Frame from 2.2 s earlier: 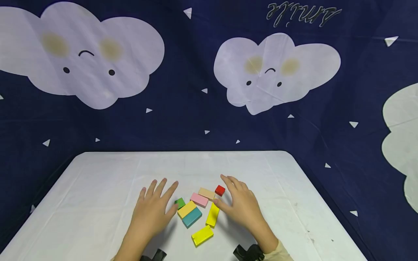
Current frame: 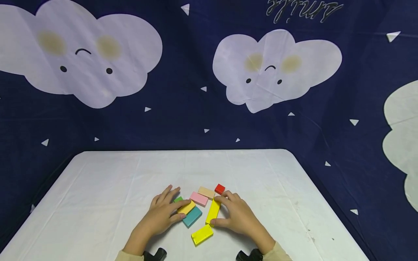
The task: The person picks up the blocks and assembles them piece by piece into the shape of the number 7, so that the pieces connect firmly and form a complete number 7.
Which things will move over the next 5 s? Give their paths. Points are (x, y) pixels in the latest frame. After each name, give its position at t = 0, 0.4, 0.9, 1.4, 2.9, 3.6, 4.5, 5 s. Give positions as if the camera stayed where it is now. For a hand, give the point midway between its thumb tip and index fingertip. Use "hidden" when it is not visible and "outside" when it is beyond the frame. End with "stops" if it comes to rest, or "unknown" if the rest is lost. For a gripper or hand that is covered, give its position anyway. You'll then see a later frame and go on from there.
plain wooden block: (206, 193) (206, 193) (206, 193) (204, 191) (205, 188) (208, 187) (227, 202) (231, 209)
pale yellow block: (187, 208) (187, 208) (185, 209) (182, 212) (180, 214) stops
left hand: (189, 209) (188, 209) (187, 211) (184, 215) stops
right hand: (212, 211) (212, 197) (207, 189) (204, 192) (205, 189) (207, 188) (226, 203) (230, 211)

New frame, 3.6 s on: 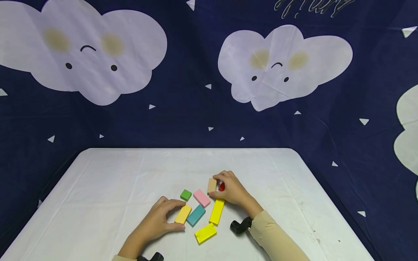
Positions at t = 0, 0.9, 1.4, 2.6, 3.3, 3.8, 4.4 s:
plain wooden block: (212, 186) (231, 201) (235, 209) (234, 219) stops
right hand: (211, 186) (230, 202) (234, 210) (235, 222) stops

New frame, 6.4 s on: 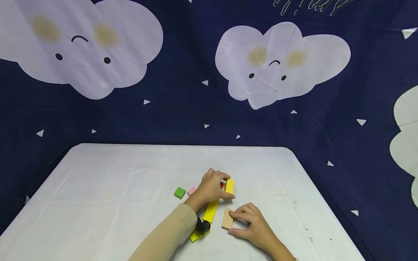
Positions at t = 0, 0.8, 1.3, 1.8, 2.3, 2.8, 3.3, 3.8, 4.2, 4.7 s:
pale yellow block: (230, 188) (231, 197) (230, 200) stops
left hand: (233, 188) (234, 198) (231, 200) (232, 200) (232, 200) (233, 200) (232, 200) (229, 197) (224, 192) (210, 186)
right hand: (229, 222) (229, 223) (229, 223) (229, 223) (229, 223) (229, 224) (228, 224) (230, 220) (230, 213) (230, 212)

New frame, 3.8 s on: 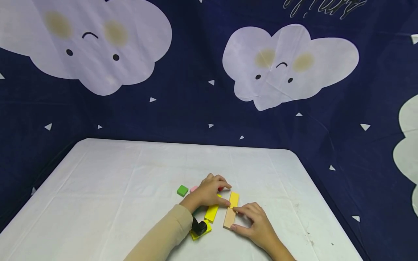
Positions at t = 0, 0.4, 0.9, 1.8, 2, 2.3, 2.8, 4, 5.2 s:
pink block: (194, 189) (194, 189) (194, 189) (194, 189) (194, 189) (194, 189) (200, 193) (202, 193) (222, 179)
left hand: (232, 196) (227, 192) (213, 185) (187, 183) (190, 185) (197, 190) (200, 191) (202, 191) (221, 180)

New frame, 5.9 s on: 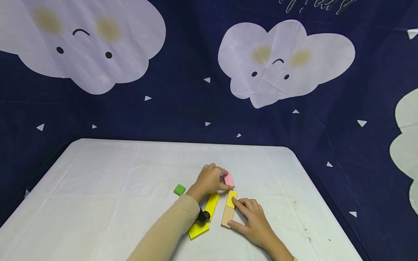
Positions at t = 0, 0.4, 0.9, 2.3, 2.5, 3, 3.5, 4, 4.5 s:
left hand: (231, 182) (234, 183) (233, 185) (236, 185) (235, 185) (234, 184) (235, 185) (232, 181) (224, 177)

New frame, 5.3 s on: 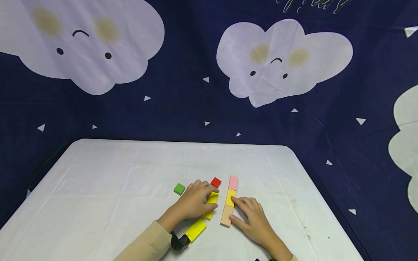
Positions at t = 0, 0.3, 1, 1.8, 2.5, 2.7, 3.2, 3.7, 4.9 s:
long bright yellow block: (211, 204) (211, 204) (211, 204) (211, 204) (211, 204) (211, 201) (209, 199) (212, 192) (227, 172)
left hand: (219, 200) (221, 208) (226, 224) stops
right hand: (231, 207) (231, 207) (234, 200) (226, 185) (213, 195) (213, 197) (213, 197) (219, 188) (228, 161)

